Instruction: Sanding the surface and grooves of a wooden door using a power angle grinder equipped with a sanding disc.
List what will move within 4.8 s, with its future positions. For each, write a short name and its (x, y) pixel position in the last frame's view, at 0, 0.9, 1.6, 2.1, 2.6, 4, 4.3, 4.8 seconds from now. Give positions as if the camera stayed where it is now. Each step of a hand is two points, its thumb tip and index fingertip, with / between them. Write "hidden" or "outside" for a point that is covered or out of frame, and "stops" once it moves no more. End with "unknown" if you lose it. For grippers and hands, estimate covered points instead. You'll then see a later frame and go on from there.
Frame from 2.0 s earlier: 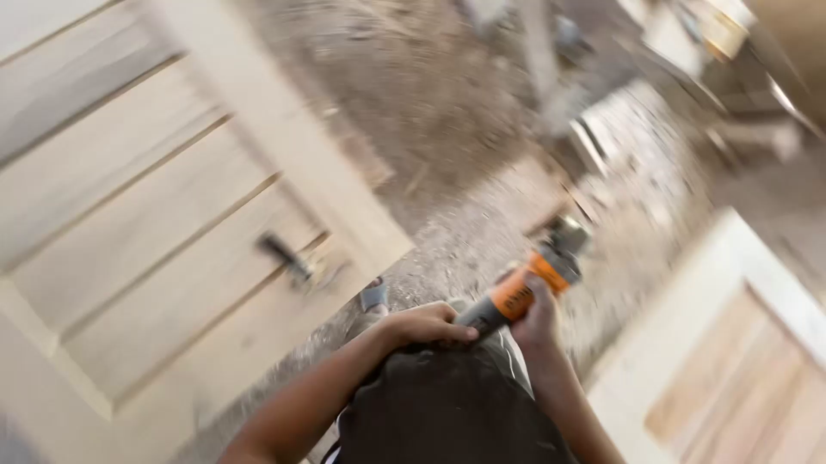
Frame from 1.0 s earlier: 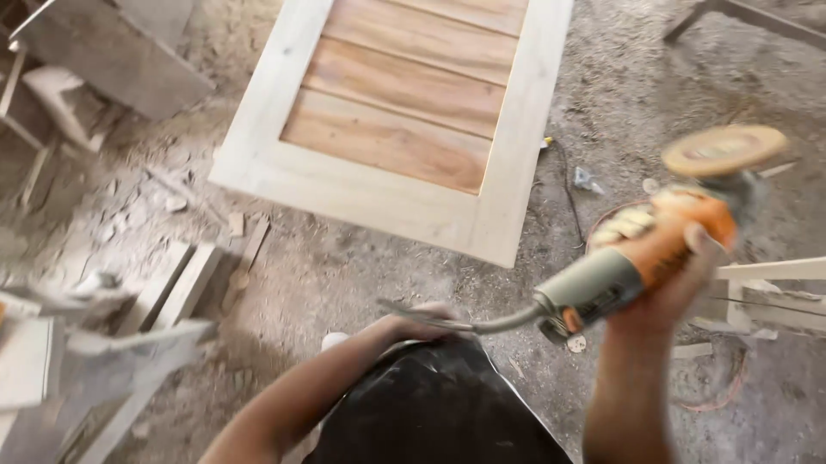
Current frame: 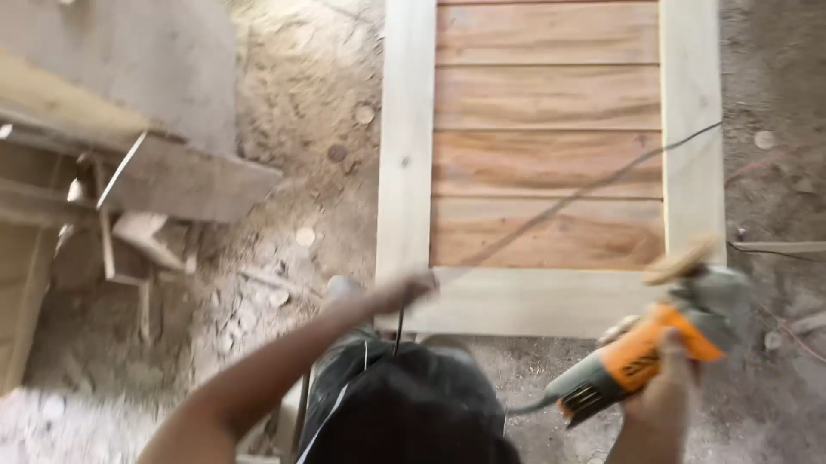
orange and grey angle grinder: (645, 351) (460, 223) (454, 228) (453, 260) (456, 226) (466, 253) (456, 224) (459, 190)
left hand: (432, 292)/(435, 294) (435, 242)/(441, 243) (449, 218)/(453, 241) (448, 252)/(452, 269) (448, 221)/(452, 240) (463, 249)/(465, 261) (450, 220)/(452, 233) (452, 183)/(453, 203)
right hand: (669, 327)/(670, 302) (441, 230)/(470, 230) (438, 239)/(466, 237) (438, 274)/(467, 272) (443, 238)/(468, 236) (456, 268)/(481, 265) (442, 240)/(470, 238) (444, 208)/(473, 201)

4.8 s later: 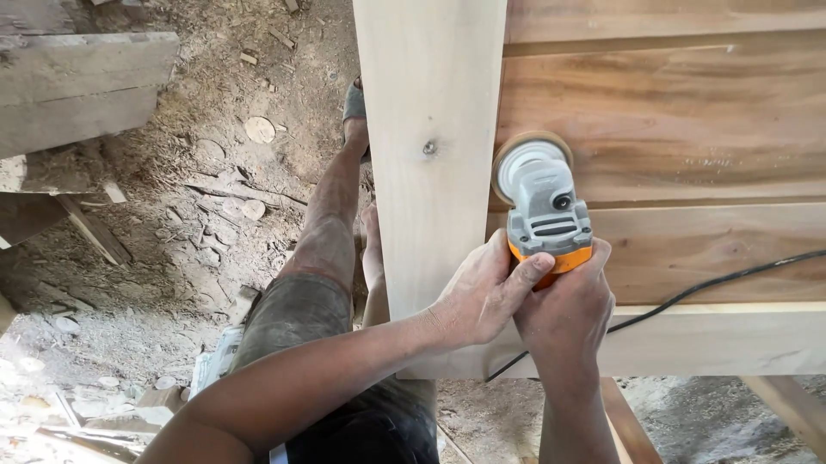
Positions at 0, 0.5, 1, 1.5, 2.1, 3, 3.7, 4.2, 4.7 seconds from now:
orange and grey angle grinder: (549, 226) (571, 124) (544, 228) (565, 222) (588, 214) (567, 172) (579, 162) (639, 136) (763, 141)
left hand: (548, 255)/(531, 248) (571, 147)/(546, 163) (542, 259)/(532, 245) (571, 254)/(548, 241) (598, 249)/(587, 226) (572, 196)/(559, 183) (586, 191)/(561, 187) (652, 161)/(621, 160) (798, 162)/(727, 176)
right hand: (512, 258)/(574, 243) (524, 166)/(598, 155) (513, 261)/(574, 247) (547, 247)/(598, 243) (563, 239)/(613, 234) (547, 197)/(600, 191) (548, 200)/(609, 183) (593, 178)/(671, 161) (713, 158)/(768, 155)

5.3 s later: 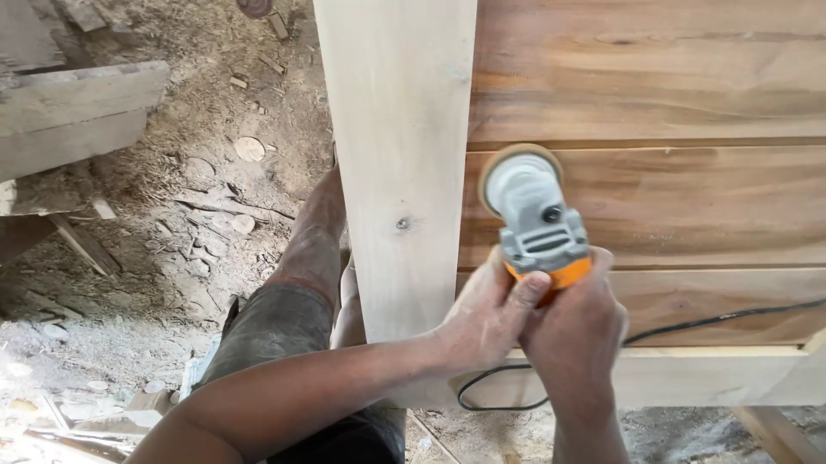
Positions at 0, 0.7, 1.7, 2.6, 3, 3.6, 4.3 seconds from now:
orange and grey angle grinder: (543, 241) (690, 257) (553, 300) (581, 311) (570, 300) (526, 319) (687, 319)
left hand: (546, 275)/(542, 253) (709, 286)/(679, 285) (554, 339)/(548, 302) (577, 349)/(564, 315) (568, 338)/(557, 309) (531, 361)/(533, 321) (692, 349)/(637, 332)
right hand: (511, 277)/(576, 258) (658, 262)/(697, 262) (534, 323)/(581, 310) (547, 330)/(604, 326) (539, 321)/(592, 315) (507, 344)/(550, 326) (649, 323)/(697, 331)

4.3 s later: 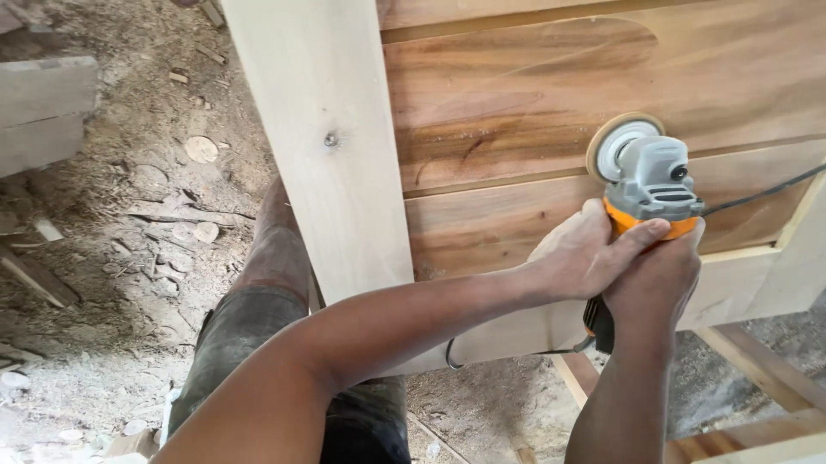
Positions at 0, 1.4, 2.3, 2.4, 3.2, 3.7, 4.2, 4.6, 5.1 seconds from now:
orange and grey angle grinder: (649, 200) (637, 199) (760, 179) (793, 165) (686, 118) (680, 153) outside (606, 220) (600, 218)
left hand: (656, 222)/(603, 232) (654, 220)/(596, 225) (359, 53)/outside (372, 37)/outside (362, 28)/outside (353, 25)/outside (351, 27)/outside (339, 29)/outside (337, 30)/outside
right hand: (612, 213)/(663, 213) (602, 213)/(641, 208) (709, 178)/(766, 179) (738, 172)/(773, 174) (638, 132)/(692, 124) (638, 181)/(712, 160) (786, 159)/(817, 160) (568, 239)/(613, 236) (568, 244)/(628, 230)

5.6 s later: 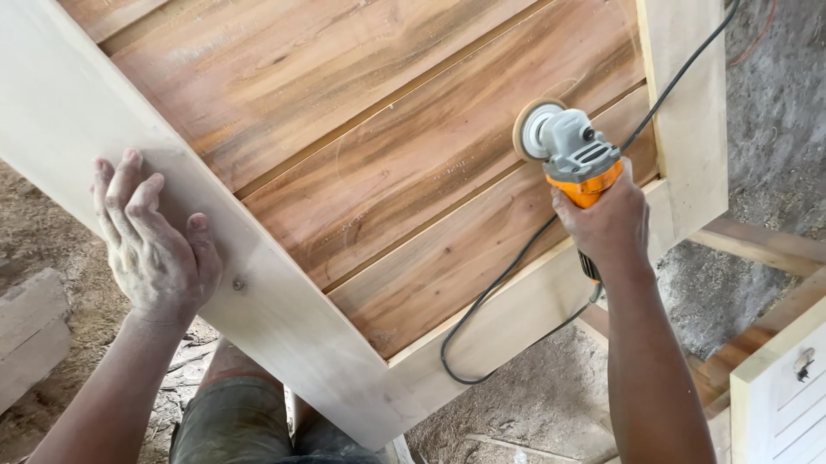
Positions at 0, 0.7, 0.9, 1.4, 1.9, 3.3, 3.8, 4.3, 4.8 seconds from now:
orange and grey angle grinder: (581, 170) (650, 103) (599, 94) (400, 198) (404, 198) (638, 54) (557, 155) (543, 239) (393, 269)
left hand: (187, 209)/(156, 182) (193, 207)/(161, 178) (190, 206)/(154, 176) (186, 205)/(152, 172) (187, 207)/(156, 174) (193, 204)/(158, 174) (389, 216)/(337, 149) (362, 271)/(362, 234) (209, 225)/(188, 192)
right hand: (554, 193)/(599, 169) (613, 121)/(651, 104) (564, 116)/(600, 90) (401, 238)/(432, 192) (410, 234)/(432, 182) (600, 79)/(642, 49) (524, 175)/(573, 151) (513, 257)/(550, 236) (384, 302)/(414, 264)

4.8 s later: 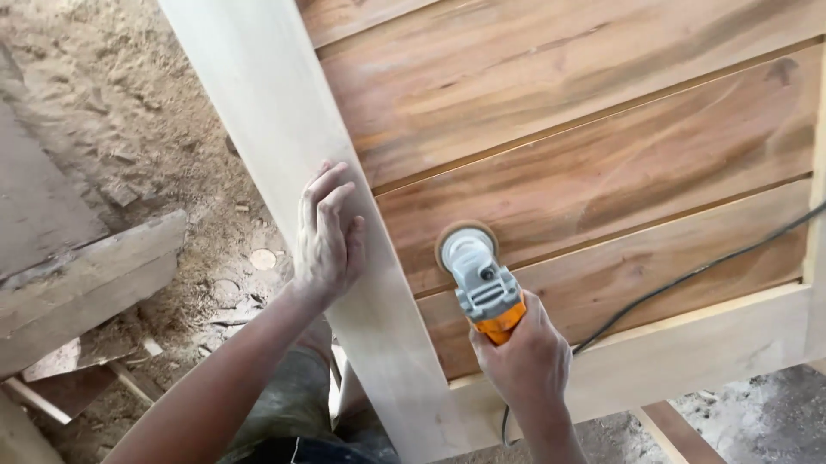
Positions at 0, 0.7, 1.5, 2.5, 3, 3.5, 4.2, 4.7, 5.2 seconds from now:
orange and grey angle grinder: (489, 296) (421, 219) (583, 407) outside outside outside outside outside outside
left hand: (351, 214)/(349, 184) (410, 245)/(416, 249) outside/(482, 457) outside outside outside outside outside outside
right hand: (472, 325)/(511, 297) (403, 258)/(447, 225) (584, 407)/(592, 393) outside outside outside outside outside outside

